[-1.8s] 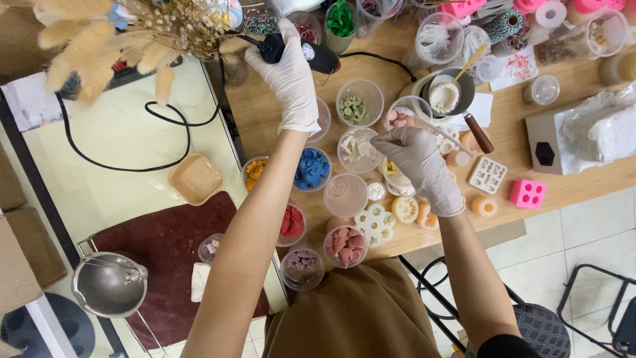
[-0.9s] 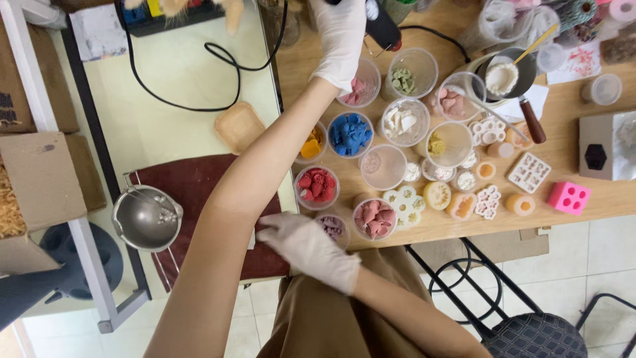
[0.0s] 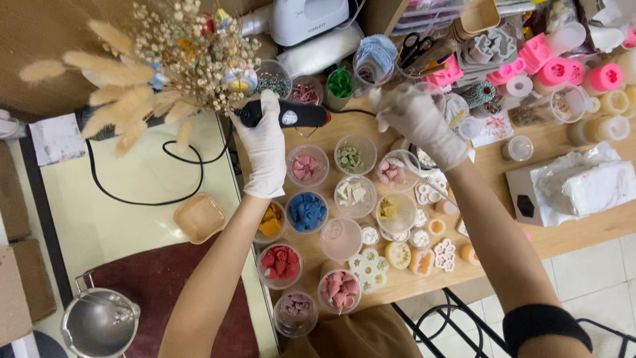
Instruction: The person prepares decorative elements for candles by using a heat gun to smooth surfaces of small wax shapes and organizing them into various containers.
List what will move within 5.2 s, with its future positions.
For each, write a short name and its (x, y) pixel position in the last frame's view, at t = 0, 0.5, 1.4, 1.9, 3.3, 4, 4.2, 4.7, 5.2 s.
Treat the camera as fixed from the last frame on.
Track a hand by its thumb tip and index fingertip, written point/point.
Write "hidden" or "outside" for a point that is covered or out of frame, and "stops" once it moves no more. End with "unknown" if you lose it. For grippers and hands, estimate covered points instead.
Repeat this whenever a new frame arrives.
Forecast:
black heat gun: (286, 113) (283, 118) (282, 126) (228, 182) (364, 80) (374, 98) (373, 106) (375, 100) (373, 108)
white tissue: (378, 99) (335, 122) (367, 119) (372, 121) (464, 220) (466, 209) stops
left hand: (269, 96)/(255, 93) (270, 111)/(263, 109) (264, 117)/(259, 112) (211, 174)/(187, 161) (382, 58)/(360, 54) (389, 82)/(378, 77) (393, 97)/(382, 92) (388, 95)/(375, 91) (370, 88)/(354, 83)
right hand: (391, 113)/(389, 107) (357, 123)/(353, 121) (375, 134)/(370, 129) (378, 129)/(373, 113) (472, 227)/(477, 211) (472, 219)/(475, 204) stops

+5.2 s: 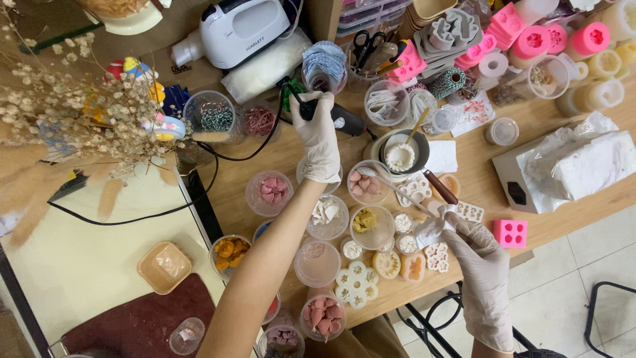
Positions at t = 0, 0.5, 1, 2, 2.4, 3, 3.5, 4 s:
black heat gun: (333, 115) (332, 118) (327, 117) (338, 102) (337, 103) (336, 103) (322, 103) (276, 121)
white tissue: (431, 229) (429, 229) (429, 229) (438, 238) (438, 236) (437, 230) (399, 157) (343, 111)
left hand: (324, 95)/(307, 90) (317, 95)/(299, 90) (309, 95)/(285, 90) (344, 82)/(325, 88) (343, 83)/(323, 88) (338, 83)/(320, 88) (320, 81)/(298, 84) (263, 107)/(243, 109)
right hand: (447, 233)/(450, 214) (446, 235)/(450, 216) (445, 235)/(450, 215) (456, 243)/(461, 227) (455, 243)/(461, 225) (453, 240)/(460, 221) (405, 173)/(415, 165) (345, 132)/(346, 127)

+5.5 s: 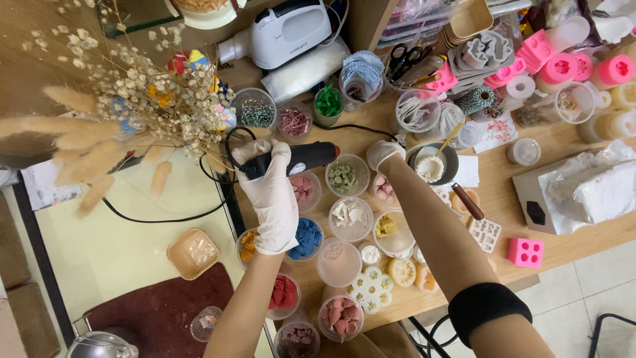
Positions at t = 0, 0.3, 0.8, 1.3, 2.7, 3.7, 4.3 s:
black heat gun: (293, 159) (287, 165) (261, 205) outside (103, 266) (71, 265) (71, 265)
white tissue: hidden hidden (373, 142) (362, 131) (181, 356) stops
cup of blue wax pieces: (306, 239) (306, 239) (306, 239) (306, 239) (306, 239) (287, 229) (289, 236)
square brown paper tray: (193, 254) (193, 254) (193, 254) (193, 254) (193, 254) (167, 278) (163, 282)
left hand: (280, 147)/(260, 145) (275, 155)/(251, 152) (248, 202)/(221, 207) outside (75, 215)/(53, 228) (189, 311)/(146, 253) (270, 190)/(258, 187)
right hand: (375, 163)/(375, 161) (379, 157)/(378, 157) (384, 155)/(381, 152) (373, 158)/(358, 139) (320, 298)/(317, 275) (289, 257)/(296, 213) (287, 262)/(296, 225)

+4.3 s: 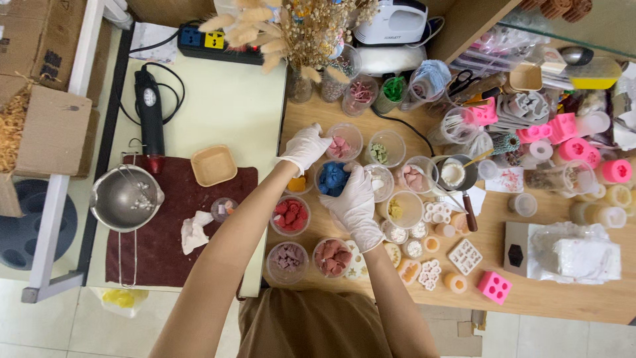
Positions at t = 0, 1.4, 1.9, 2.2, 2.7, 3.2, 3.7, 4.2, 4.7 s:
cup of blue wax pieces: (333, 178) (307, 100) stops
cup of red wax pieces: (290, 215) (290, 215) (290, 215) (290, 215) (290, 215) (290, 215) (291, 211) (309, 216) (357, 116)
cup of bright pink wax hearts: (342, 143) (342, 143) (342, 143) (342, 143) (334, 168) (343, 169) stops
left hand: (331, 138)/(320, 134) (334, 200)/(318, 174) (315, 219)/(299, 193) (290, 220)/(276, 195) (283, 229)/(267, 205) (278, 243)/(261, 219) (276, 241)/(257, 219) (270, 246)/(251, 225) (265, 243)/(247, 223)
right hand: (324, 196)/(348, 168) (297, 120)/(322, 88) (294, 119)/(322, 78) (332, 159)/(344, 118) (327, 189)/(335, 139) (317, 185)/(297, 156) (274, 227)/(311, 185) (298, 229)/(325, 191) (344, 129)/(370, 95)

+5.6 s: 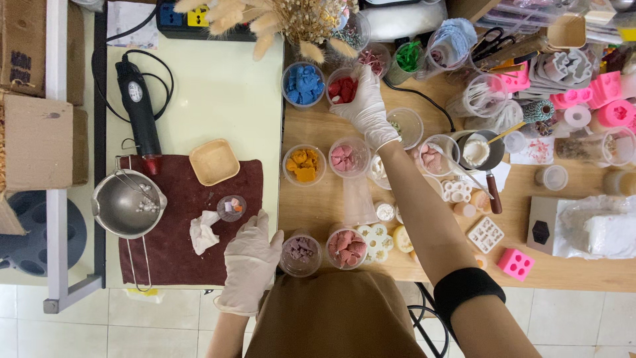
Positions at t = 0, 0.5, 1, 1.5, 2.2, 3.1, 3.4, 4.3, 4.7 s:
cup of pale green wax pieces: (403, 128) (396, 135) (400, 117) (383, 215) (307, 213) stops
cup of dusty pink wax pieces: (346, 248) (346, 248) (346, 248) (346, 248) (338, 259) (427, 173) (385, 113) (379, 104) (378, 107)
cup of bright pink wax hearts: (348, 157) (348, 157) (348, 157) (348, 159) (351, 158) (351, 170) (349, 173) (345, 168) (345, 168)
cup of shiny green ties: (407, 58) (407, 58) (407, 58) (407, 58) (407, 58) (407, 58) (407, 58) (394, 58) (397, 58)
left hand: (280, 233)/(261, 213) (280, 238)/(262, 218) (319, 212)/(308, 175) (342, 180)/(358, 126) (342, 177)/(352, 128) (344, 194)/(352, 143) (364, 179)/(353, 135) (383, 138)/(364, 127) (375, 120)/(372, 120)
right hand: (334, 105)/(356, 73) (375, 115)/(412, 74) (383, 130)/(412, 94) (364, 236)/(399, 185) (321, 240)/(335, 202) (420, 208)/(449, 143) (373, 126)/(398, 92) (376, 62)/(386, 56) (384, 48)/(386, 48)

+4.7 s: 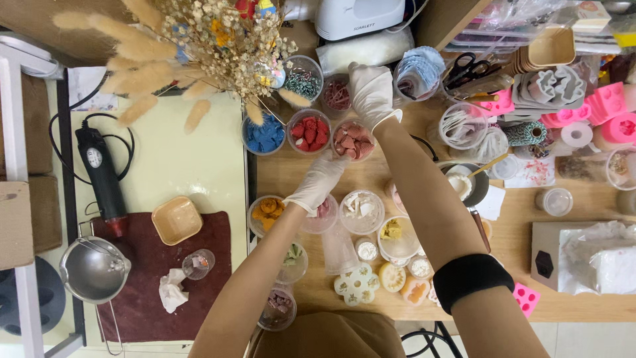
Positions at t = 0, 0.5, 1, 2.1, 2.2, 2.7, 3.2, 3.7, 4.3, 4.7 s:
cup of pale green wax pieces: (292, 261) (292, 261) (292, 261) (292, 261) (292, 261) (292, 261) (292, 261) (275, 251) stops
cup of orange wax pieces: (267, 214) (267, 214) (267, 214) (259, 188) (257, 186) (253, 177) (248, 190) stops
cup of bright pink wax hearts: (320, 212) (320, 212) (320, 212) (293, 270) (290, 311) (289, 334) (277, 336) outside stops
cup of purple wax pieces: (277, 307) (277, 307) (277, 307) (277, 307) (277, 307) (277, 307) (277, 307) (260, 306) (254, 268) (297, 182)
left hand: (350, 155)/(349, 153) (349, 151)/(351, 150) (330, 162)/(325, 154) (270, 209)/(244, 155) (270, 207)/(242, 152) (272, 195)/(228, 139) (248, 292)/(241, 292) (249, 303)/(245, 301) (237, 275)/(244, 275) (285, 189)/(291, 189)
right hand: (357, 79)/(359, 78) (385, 133)/(392, 125) (385, 178)/(379, 144) (309, 263)/(331, 214) (316, 290)/(335, 252) (311, 324)/(323, 278) (295, 319)/(311, 271) (262, 273)/(279, 226) (264, 273)/(277, 228) (312, 266)/(331, 221)

